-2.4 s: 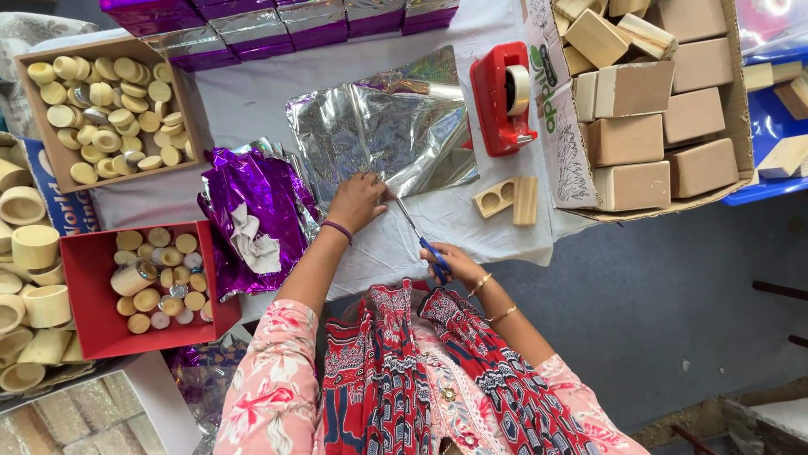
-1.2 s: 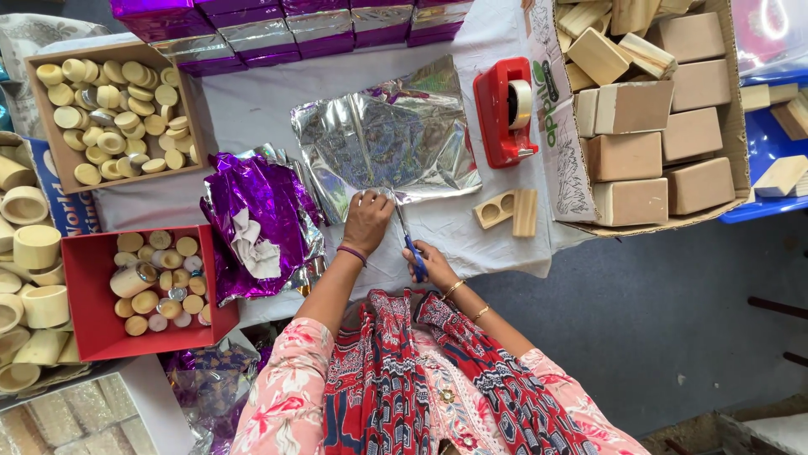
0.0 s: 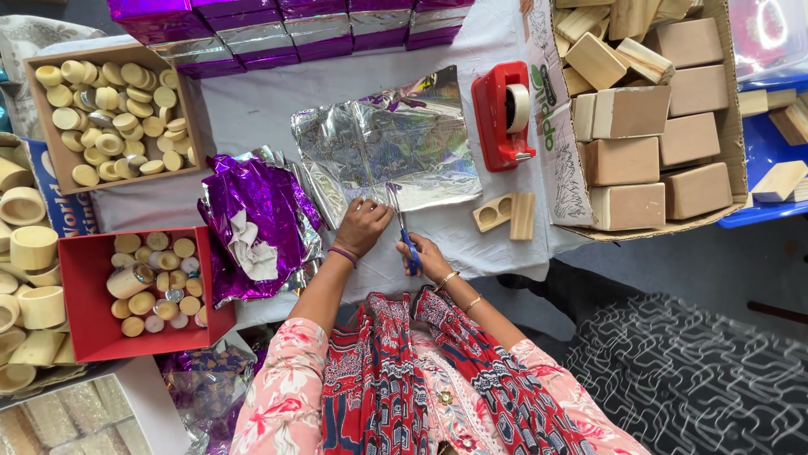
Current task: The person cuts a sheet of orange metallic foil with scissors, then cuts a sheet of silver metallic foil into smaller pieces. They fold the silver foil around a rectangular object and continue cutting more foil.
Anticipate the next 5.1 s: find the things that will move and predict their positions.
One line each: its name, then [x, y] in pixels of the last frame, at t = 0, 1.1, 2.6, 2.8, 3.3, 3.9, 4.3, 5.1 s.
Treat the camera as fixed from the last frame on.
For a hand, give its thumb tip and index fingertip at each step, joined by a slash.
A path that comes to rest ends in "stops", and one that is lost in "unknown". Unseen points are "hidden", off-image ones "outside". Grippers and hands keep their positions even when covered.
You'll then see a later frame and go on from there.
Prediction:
right hand: [398, 243]/[399, 247] [396, 241]/[399, 248] [390, 237]/[396, 244] [391, 234]/[394, 236] [394, 235]/[400, 241] [389, 231]/[397, 238] [387, 231]/[394, 236] [385, 222]/[392, 231]

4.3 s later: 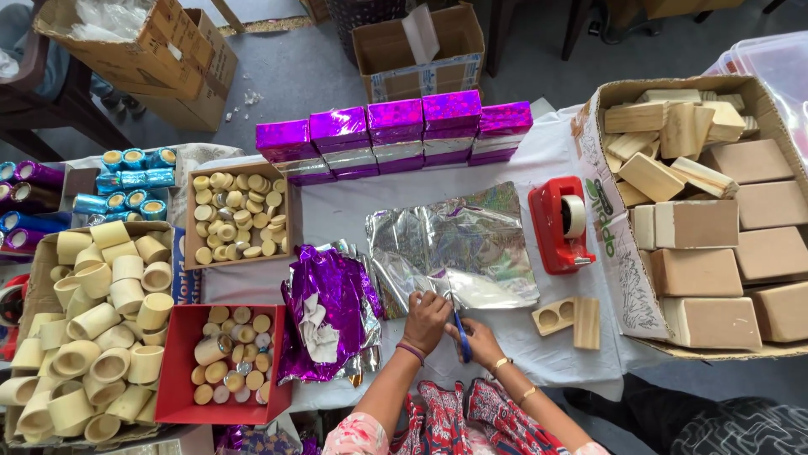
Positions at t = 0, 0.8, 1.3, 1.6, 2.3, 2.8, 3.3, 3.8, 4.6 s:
right hand: [447, 328]/[454, 335] [446, 320]/[452, 331] [446, 315]/[454, 332] stops

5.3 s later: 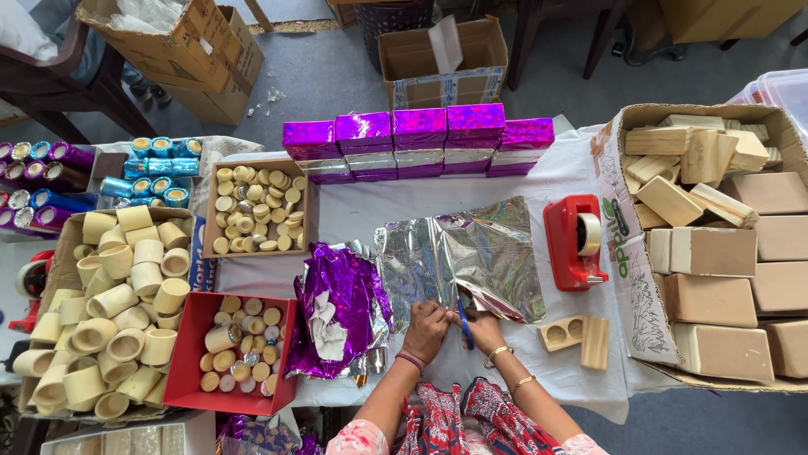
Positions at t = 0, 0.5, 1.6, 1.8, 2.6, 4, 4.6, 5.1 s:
blue-handled scissors: [462, 315] [461, 313] [458, 306] [457, 305] [456, 300] stops
left hand: [446, 321]/[450, 315] [445, 323]/[448, 320] [443, 324]/[449, 316] [443, 324]/[448, 318] [445, 324]/[450, 317] [446, 326]/[450, 318] [441, 292]/[422, 257] [442, 292]/[428, 257]
right hand: [449, 315]/[456, 322] [448, 311]/[457, 322] [445, 305]/[454, 319] [444, 303]/[453, 316] [441, 298]/[450, 313] [437, 291]/[449, 307] stops

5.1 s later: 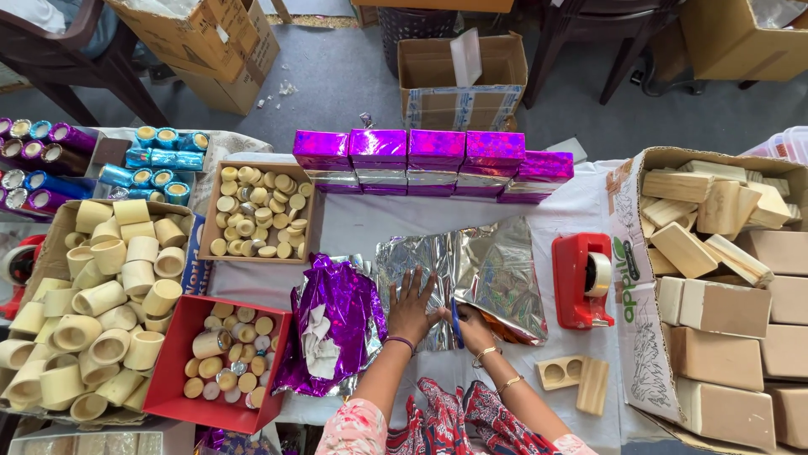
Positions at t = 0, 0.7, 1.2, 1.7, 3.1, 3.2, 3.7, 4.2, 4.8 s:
blue-handled scissors: [454, 313] [453, 308] [453, 304] [451, 300] [449, 290] [449, 290] [447, 287] [448, 284] [449, 277]
large silver and orange foil sheet: [462, 281] [461, 277] [461, 277] [460, 277] [463, 273] [463, 273] [463, 273] [468, 271] [474, 268]
right hand: [440, 309]/[447, 320] [440, 306]/[452, 316] [438, 303]/[450, 316] [438, 303]/[449, 315] [435, 294]/[452, 307] [434, 292]/[449, 304] [434, 287]/[449, 300] [435, 287]/[451, 302] [437, 284]/[455, 294]

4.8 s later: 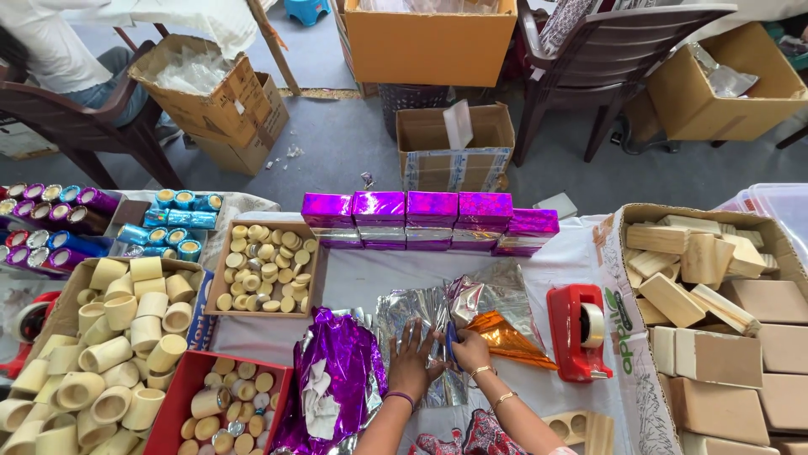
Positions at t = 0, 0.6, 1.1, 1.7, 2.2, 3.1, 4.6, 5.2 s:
blue-handled scissors: [449, 329] [450, 325] [454, 326] [456, 327] [456, 327] [454, 326] [454, 323] [453, 312]
left hand: [447, 367]/[432, 326] [440, 360]/[422, 324] [434, 293]/[434, 282] [442, 295]/[439, 298] [445, 302]/[440, 302] [443, 305]/[439, 307] [446, 308]/[445, 308] [446, 310]/[447, 305]
right hand: [437, 336]/[456, 347] [437, 333]/[452, 341] [441, 335]/[455, 345] [442, 340]/[462, 349] [442, 342]/[463, 350] [438, 338]/[464, 347] [441, 348]/[468, 345] [441, 336]/[462, 308]

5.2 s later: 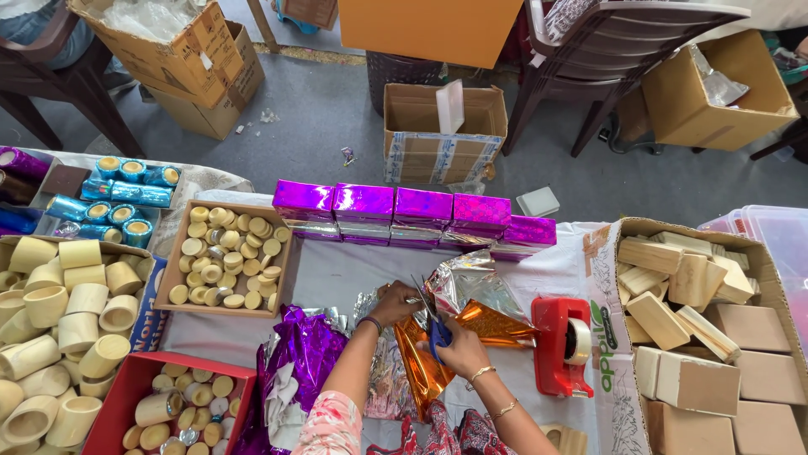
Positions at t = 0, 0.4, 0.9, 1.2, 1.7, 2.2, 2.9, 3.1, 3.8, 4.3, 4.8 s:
blue-handled scissors: [433, 321] [436, 325] [437, 322] [439, 324] [453, 335] [497, 429] [472, 429] [472, 429] [478, 425] [474, 427] [490, 401]
large silver and orange foil sheet: [466, 311] [468, 311] [471, 309] [471, 308] [477, 309] [485, 322] [478, 334] [472, 330] [486, 345] stops
small orange and silver foil piece: hidden hidden hidden hidden hidden [425, 332] [407, 347] [414, 347] [393, 323] [348, 338] [346, 320]
left hand: [423, 308]/[425, 303] [426, 304]/[425, 302] [424, 309]/[422, 307] [426, 307]/[427, 302] [427, 301]/[426, 297] [399, 269]/[405, 263] [346, 339]/[335, 328] [372, 349]/[359, 342] [365, 313]/[371, 299] [320, 344]/[334, 301] [368, 343]/[366, 340]
right hand: [417, 344]/[441, 312] [423, 344]/[446, 339] [422, 344]/[447, 321] [429, 343]/[451, 335] [454, 343]/[449, 341] outside/[501, 424] [476, 402]/[482, 388] [473, 424]/[474, 406] [486, 424]/[491, 421] [462, 431]/[479, 420] [486, 404]/[479, 386]

